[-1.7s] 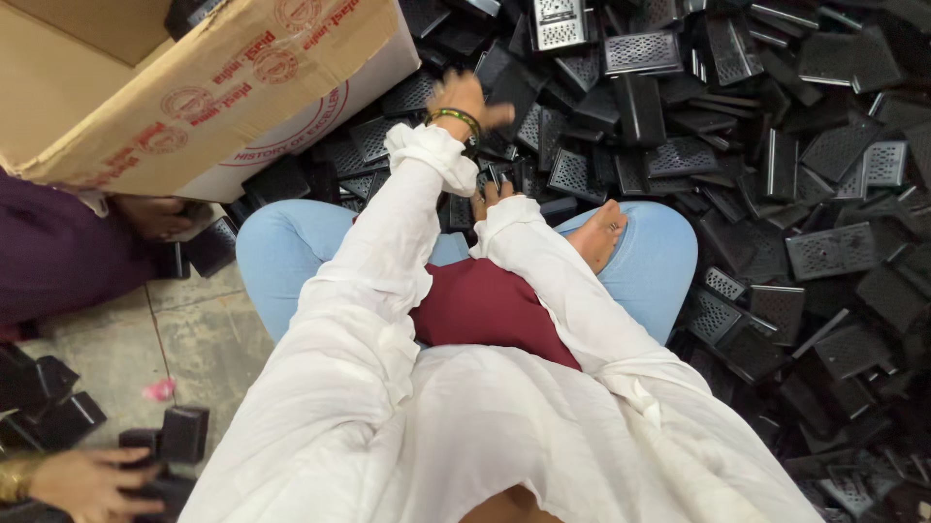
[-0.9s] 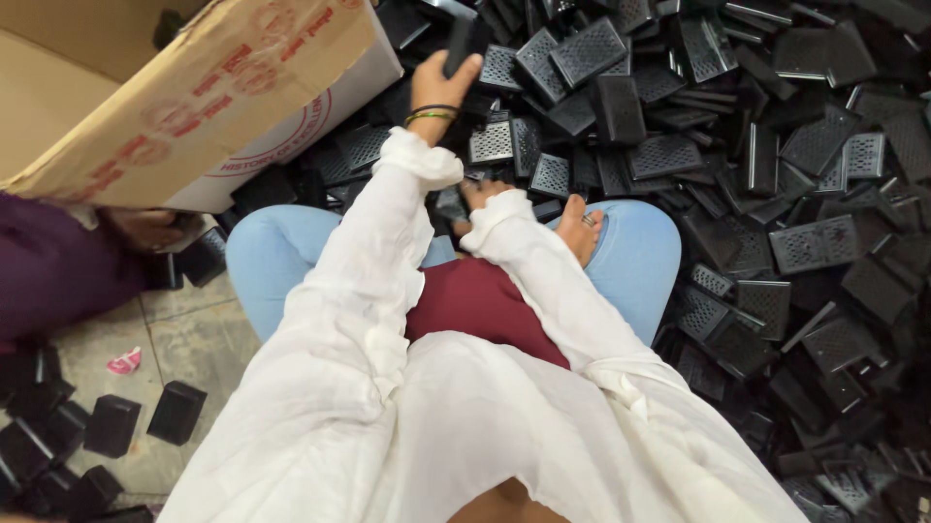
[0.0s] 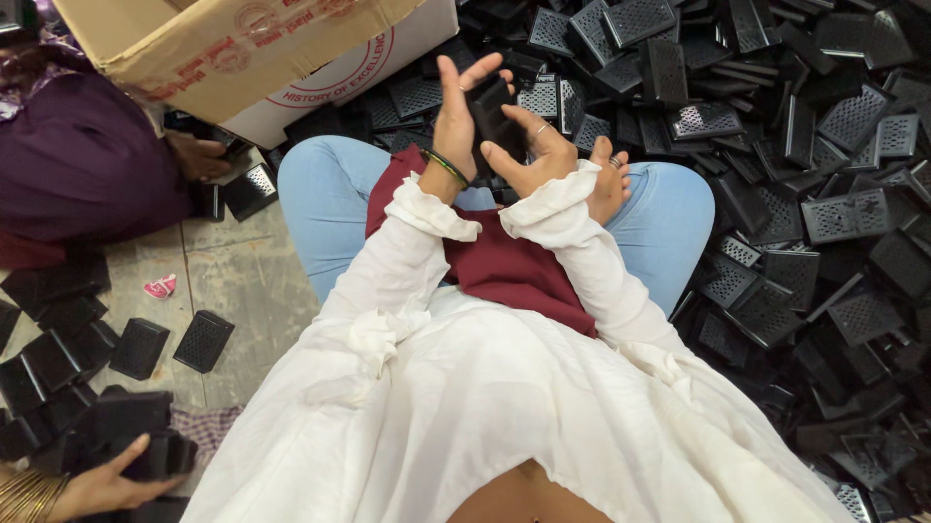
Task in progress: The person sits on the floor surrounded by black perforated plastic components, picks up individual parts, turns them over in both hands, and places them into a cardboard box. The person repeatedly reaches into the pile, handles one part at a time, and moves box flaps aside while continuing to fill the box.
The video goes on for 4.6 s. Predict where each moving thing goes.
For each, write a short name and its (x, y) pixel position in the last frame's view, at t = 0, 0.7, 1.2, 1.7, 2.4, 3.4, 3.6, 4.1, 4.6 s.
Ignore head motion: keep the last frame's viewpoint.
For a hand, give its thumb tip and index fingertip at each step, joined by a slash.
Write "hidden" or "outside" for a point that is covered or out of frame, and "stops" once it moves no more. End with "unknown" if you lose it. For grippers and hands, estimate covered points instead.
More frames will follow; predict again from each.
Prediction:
black plastic case half: hidden hidden hidden hidden (443, 147) (473, 113) (472, 124) (423, 37) hidden
black perforated plastic plate: hidden hidden hidden (549, 33) (491, 106) (485, 127) (472, 124) (423, 37) hidden
left hand: (436, 63)/(495, 57) (451, 63)/(478, 54) (498, 135)/(482, 131) outside (431, 96)/(442, 103) (458, 89)/(480, 68) (456, 85)/(473, 62) (437, 53)/(410, 48) unknown
right hand: (491, 150)/(507, 108) (508, 133)/(499, 120) (526, 129)/(526, 119) (506, 74)/(518, 51) (496, 124)/(503, 113) (469, 161)/(490, 115) (488, 142)/(494, 111) (528, 115)/(533, 103) (490, 112)/(493, 101)

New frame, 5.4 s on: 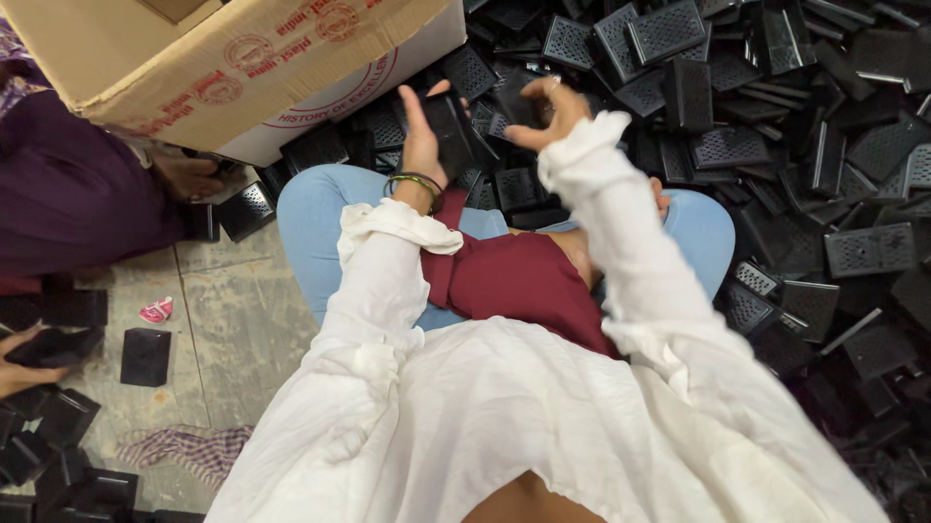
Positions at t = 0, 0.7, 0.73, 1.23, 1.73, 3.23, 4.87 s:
black plastic case half: (449, 134) (491, 134) (489, 128) (453, 76) hidden hidden hidden
black perforated plastic plate: (518, 99) (502, 143) (498, 134) (453, 76) hidden hidden hidden
black plastic case half: (689, 94) (689, 94) (689, 94) (689, 94) hidden hidden (672, 85)
left hand: (399, 88)/(449, 80) (481, 110)/(494, 88) (479, 106)/(491, 84) (452, 92)/(414, 67) (451, 36)/(432, 8) (487, 103)/(495, 111) outside
right hand: (512, 139)/(524, 97) (493, 152)/(507, 121) (497, 149)/(509, 119) (536, 148)/(546, 119) (667, 72)/(661, 51) (504, 163)/(528, 115) (649, 109)/(690, 81)

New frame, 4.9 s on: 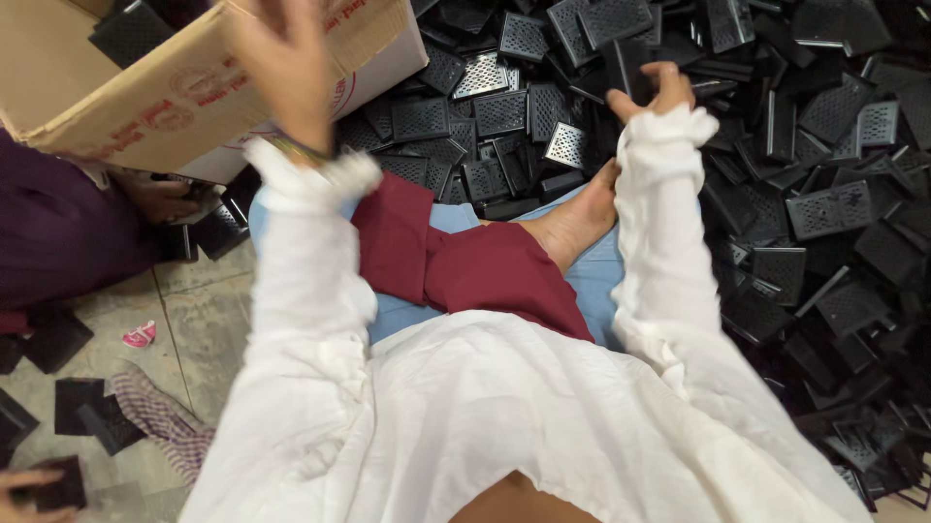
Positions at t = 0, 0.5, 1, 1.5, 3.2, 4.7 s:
black plastic case half: (628, 70) (404, 129) (441, 159) (457, 149) hidden hidden
black perforated plastic plate: hidden (495, 112) (482, 125) (479, 122) (147, 13) hidden
left hand: outside (372, 89)/(383, 68) (456, 114)/(458, 105) (411, 98)/(461, 92) outside (411, 99)/(453, 96)
right hand: (609, 95)/(645, 64) (489, 104)/(500, 71) (494, 130)/(505, 97) (468, 150)/(488, 104) (596, 104)/(602, 85) (481, 191)/(469, 153)

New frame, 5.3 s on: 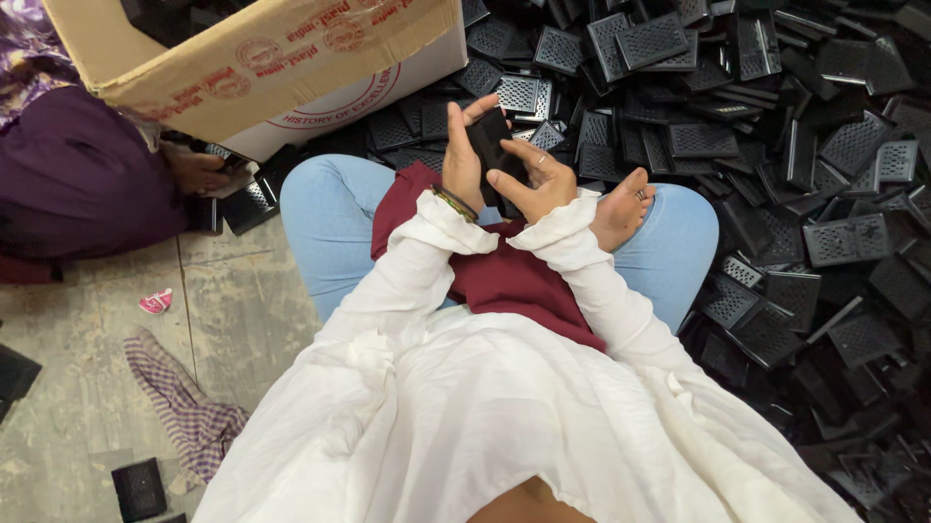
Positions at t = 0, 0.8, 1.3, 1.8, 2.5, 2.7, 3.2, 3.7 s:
black perforated plastic part: (495, 148) (490, 154) (484, 131) hidden hidden hidden hidden hidden
black plastic case half: hidden hidden hidden hidden hidden hidden (502, 178) (506, 150)
left hand: (443, 108)/(490, 98) (513, 159)/(492, 126) (495, 130)/(472, 102) outside (585, 114)/(573, 57) (513, 135)/(499, 90) (492, 113)/(530, 134) (457, 119)/(501, 106)
right hand: (491, 178)/(502, 142) (491, 202)/(505, 158) (510, 164)/(520, 138) (632, 175)/(648, 138) (604, 179)/(645, 132) (616, 191)/(654, 146) (630, 143)/(628, 124) (496, 184)/(520, 140)

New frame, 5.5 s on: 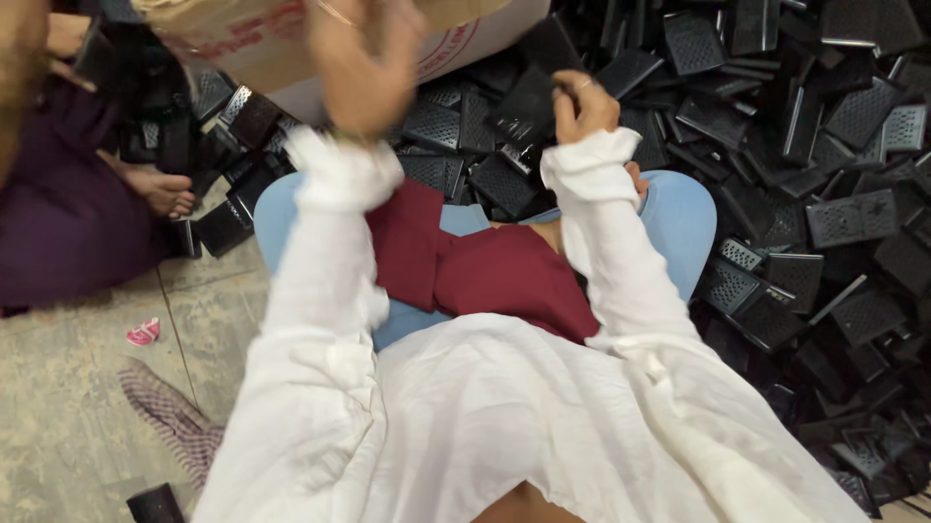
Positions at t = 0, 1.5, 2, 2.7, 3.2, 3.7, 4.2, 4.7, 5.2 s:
black perforated plastic part: (527, 105) (466, 140) (459, 112) hidden hidden hidden hidden hidden hidden
black plastic case half: hidden hidden hidden hidden hidden hidden hidden (515, 96) (435, 130)
black perforated plastic plate: hidden hidden hidden hidden hidden hidden (604, 62) (558, 113) (485, 135)
left hand: (414, 36)/outside (447, 115)/(457, 89) (466, 112)/(444, 97) (461, 119)/(457, 104) (618, 109)/(609, 59) (529, 133)/(522, 100) (582, 97)/(566, 88) (523, 118)/(523, 99) (385, 103)/(422, 72)
right hand: (552, 94)/(548, 74) (463, 184)/(476, 134) (500, 155)/(506, 122) (587, 173)/(586, 153) (514, 271)/(519, 257) (728, 39)/(736, 24) (610, 71)/(605, 45) (539, 144)/(564, 107) (475, 179)/(488, 132)

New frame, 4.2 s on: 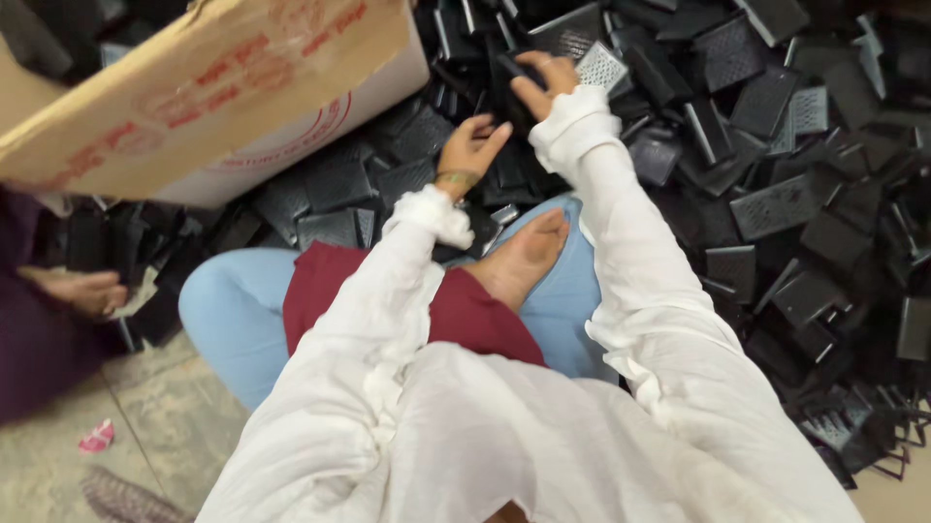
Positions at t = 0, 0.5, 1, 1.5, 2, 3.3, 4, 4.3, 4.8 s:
black plastic case half: hidden (435, 134) (358, 184) (398, 190) (395, 196) hidden hidden hidden hidden
black perforated plastic plate: (518, 84) (474, 150) (401, 190) (412, 196) (408, 202) hidden hidden hidden hidden
black plastic case half: hidden hidden hidden hidden hidden hidden (626, 56) (498, 94) (421, 184)
black perforated plastic plate: hidden hidden hidden hidden hidden hidden (387, 186) (407, 148) (395, 174)
left hand: (506, 119)/(491, 110) (446, 155)/(444, 135) (299, 170)/(333, 129) (337, 184)/(373, 142) (341, 189)/(378, 149) unknown
right hand: (525, 92)/(516, 68) (463, 182)/(479, 143) (400, 234)/(404, 185) (401, 228)/(406, 182) (397, 242)/(403, 191) (506, 81)/(534, 39) (628, 89)/(651, 54) (505, 117)/(518, 86) (420, 210)/(434, 172)

